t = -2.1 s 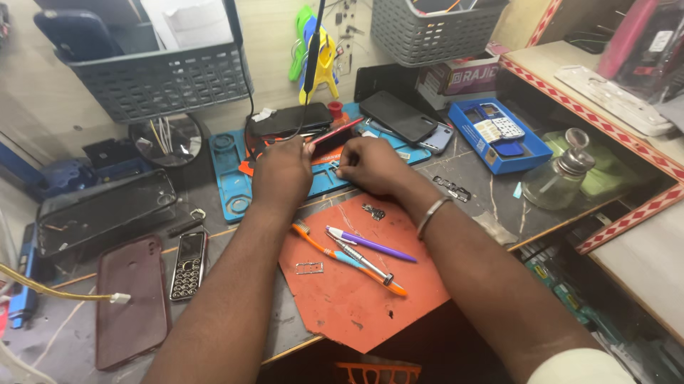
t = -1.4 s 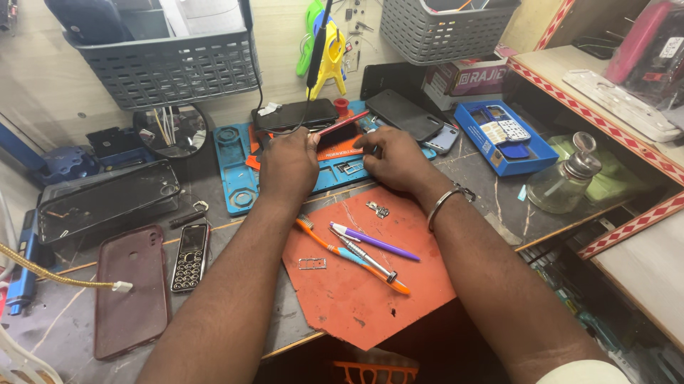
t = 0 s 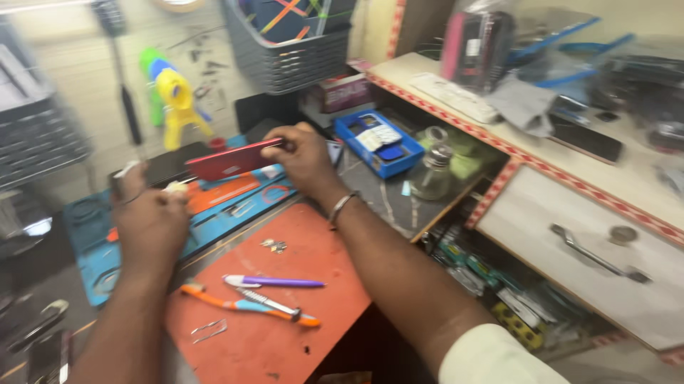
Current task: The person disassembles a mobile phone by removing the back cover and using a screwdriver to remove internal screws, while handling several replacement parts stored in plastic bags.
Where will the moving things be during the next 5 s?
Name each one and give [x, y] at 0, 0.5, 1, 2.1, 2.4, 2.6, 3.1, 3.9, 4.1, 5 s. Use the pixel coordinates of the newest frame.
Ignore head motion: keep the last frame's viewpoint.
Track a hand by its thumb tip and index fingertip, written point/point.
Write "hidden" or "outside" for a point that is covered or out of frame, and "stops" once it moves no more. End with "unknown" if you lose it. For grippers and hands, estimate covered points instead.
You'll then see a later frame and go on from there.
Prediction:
red smartphone: [235, 161] [245, 163] [227, 152] [242, 196] [234, 205] [240, 212] [178, 243] stops
clear zip bag with blue seal: hidden hidden hidden hidden [586, 97] [467, 119] [317, 181] [317, 233] [353, 263] [330, 289]
left hand: [175, 199]/[164, 181] [184, 193]/[169, 190] [209, 183]/[199, 183] [197, 204]/[202, 187] [189, 220]/[198, 202] [206, 218]/[209, 199] [314, 248]/[267, 206] [289, 219]/[286, 210] [284, 217]/[281, 213] [284, 248]/[280, 239]
right hand: [266, 154]/[269, 145] [270, 159]/[272, 145] [422, 43]/[433, 45] outside outside [512, 45]/[510, 33] [331, 102]/[332, 99] [302, 223]/[291, 209] [301, 223]/[297, 211] [294, 253]/[303, 249]

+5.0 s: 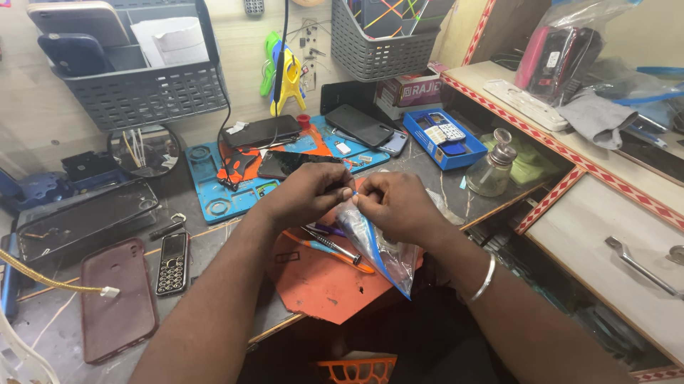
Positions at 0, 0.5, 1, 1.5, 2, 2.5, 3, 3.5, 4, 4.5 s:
red smartphone: [289, 164] [289, 164] [289, 164] [306, 171] [300, 164] [297, 165] [332, 248] [387, 243] [424, 236] [436, 234]
clear zip bag with blue seal: [383, 237] [386, 209] [377, 214] [383, 209] [379, 210] [384, 212] [400, 209] [411, 209] [407, 228] [403, 226]
left hand: [350, 196]/[347, 189] [332, 189]/[330, 187] [329, 180]/[312, 188] [302, 185]/[283, 143] [302, 189]/[278, 158] [300, 191]/[269, 151] [316, 285]/[291, 240] [380, 263]/[360, 207] [360, 212]/[347, 205] [401, 281]/[393, 305]
right hand: [358, 201]/[364, 201] [381, 246]/[391, 243] [375, 255]/[381, 249] [384, 252]/[385, 244] [379, 250]/[383, 226] [389, 239]/[391, 231] [389, 242]/[389, 224] [395, 254]/[391, 229] [397, 299]/[419, 244] [412, 289]/[415, 286]

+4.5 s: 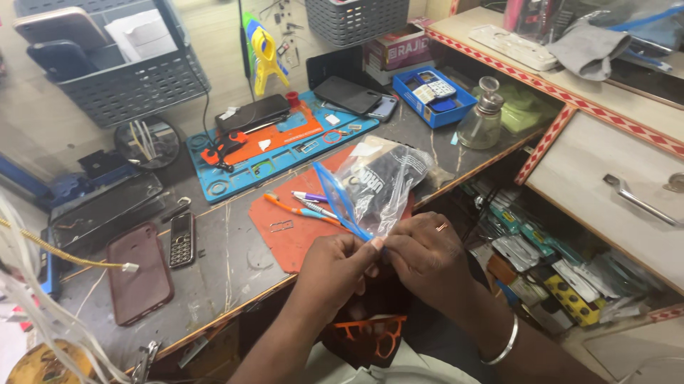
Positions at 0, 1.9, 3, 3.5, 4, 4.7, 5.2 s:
clear zip bag with blue seal: [376, 187] outside hidden hidden hidden hidden hidden
zip bag with teal phone: hidden hidden [632, 19] outside outside [313, 150] [332, 158]
left hand: [378, 239]/[373, 262] [287, 161]/[276, 167] [298, 175]/[287, 183] [298, 172]/[289, 178] [308, 148]/[295, 160] [268, 144]/[279, 129] [293, 175]/[306, 138]
right hand: [388, 246]/[388, 242] outside outside outside outside [377, 187]/[382, 153] [382, 185]/[384, 167]

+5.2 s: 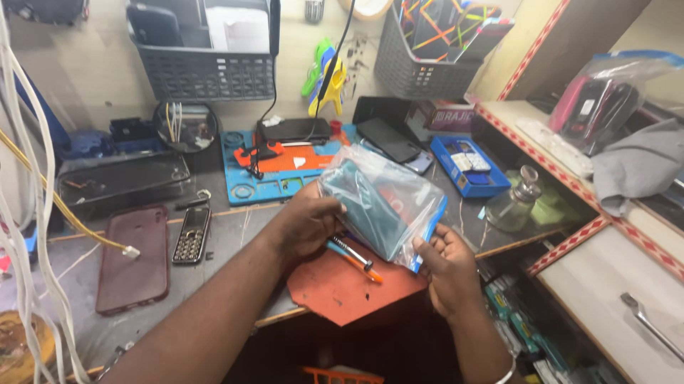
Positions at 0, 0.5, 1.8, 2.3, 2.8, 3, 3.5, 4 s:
zip bag with teal phone: [379, 201] [380, 211] [341, 217] [342, 221] [343, 221] [346, 226] [355, 228] [361, 234]
left hand: [346, 207]/[365, 176] [353, 197]/[357, 183] [289, 151]/[346, 159] [293, 154]/[350, 159] [294, 155]/[348, 163] [302, 157]/[336, 159] [305, 160]/[343, 163] [329, 165]/[338, 168]
right hand: [416, 240]/[419, 223] [396, 254]/[433, 214] [382, 271]/[400, 247] [385, 269]/[397, 245] [395, 267]/[396, 254] [402, 265]/[401, 259] [411, 266]/[413, 261] [416, 266]/[418, 260]

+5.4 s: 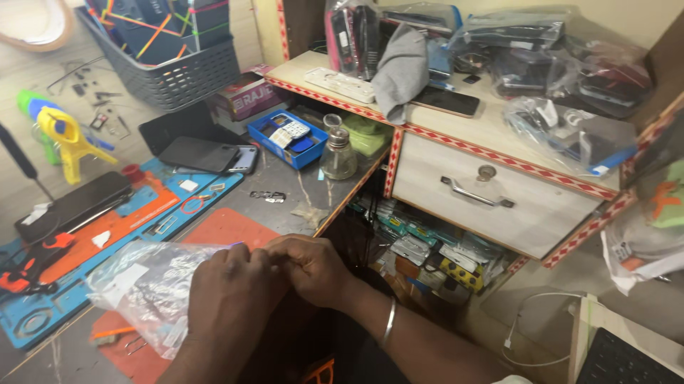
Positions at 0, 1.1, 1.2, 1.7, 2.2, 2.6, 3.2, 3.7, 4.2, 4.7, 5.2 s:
zip bag with teal phone: [155, 290] [182, 304] [181, 299] [177, 283] [153, 215] [171, 230] [101, 219] [349, 17] [645, 5] [636, 35] [636, 35]
zip bag with black phone parts: [529, 73] [529, 73] [529, 73] [529, 73] [529, 73] [529, 73] [529, 73] [529, 73] [529, 73] [502, 64] [502, 56]
left hand: [278, 276]/[263, 268] [99, 284]/[66, 302] [102, 264]/[78, 287] [99, 258]/[97, 283] [92, 266]/[96, 261] [184, 314]/[171, 261] [145, 265]/[150, 260] [115, 260]/[135, 247] [134, 254]/[139, 251] [140, 255]/[141, 254] [146, 257]/[146, 259]
right hand: [284, 261]/[265, 254] [250, 299]/[227, 285] [241, 293]/[231, 288] [203, 281]/[199, 272] [149, 143]/[157, 131] [162, 152]/[184, 138] [174, 277]/[164, 182] [387, 62]/[393, 47] outside [499, 84]/[547, 56] [506, 85]/[538, 40]

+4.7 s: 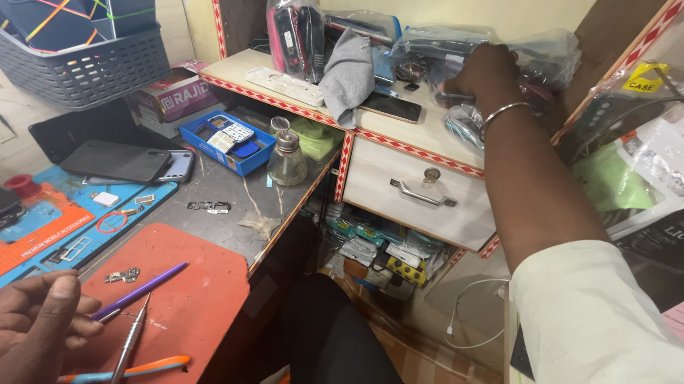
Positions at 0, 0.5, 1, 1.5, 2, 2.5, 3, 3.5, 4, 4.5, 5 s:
zip bag with black phone parts: [451, 81] [449, 73] [446, 68] [449, 44] hidden [2, 330] [74, 292] [88, 279] [36, 319] [62, 302] [27, 329]
left hand: [64, 286]/[64, 284] [72, 287]/[71, 288] [79, 294]/[70, 292] [63, 290]/[58, 289] [77, 302]/[105, 272] outside/[46, 298] [40, 289]/[65, 307] [31, 311]/[42, 293] [31, 333]/[30, 311] [28, 335]/[21, 323] [38, 333]/[36, 323]
right hand: [441, 95]/[480, 72] [447, 96]/[472, 56] [465, 88]/[477, 40] [466, 6]/outside [289, 16]/outside [148, 223]/[136, 228] [153, 183]/[161, 206] [93, 355]/[108, 304] [83, 360]/[86, 333] [15, 351]/[23, 341] [84, 357]/[89, 349]

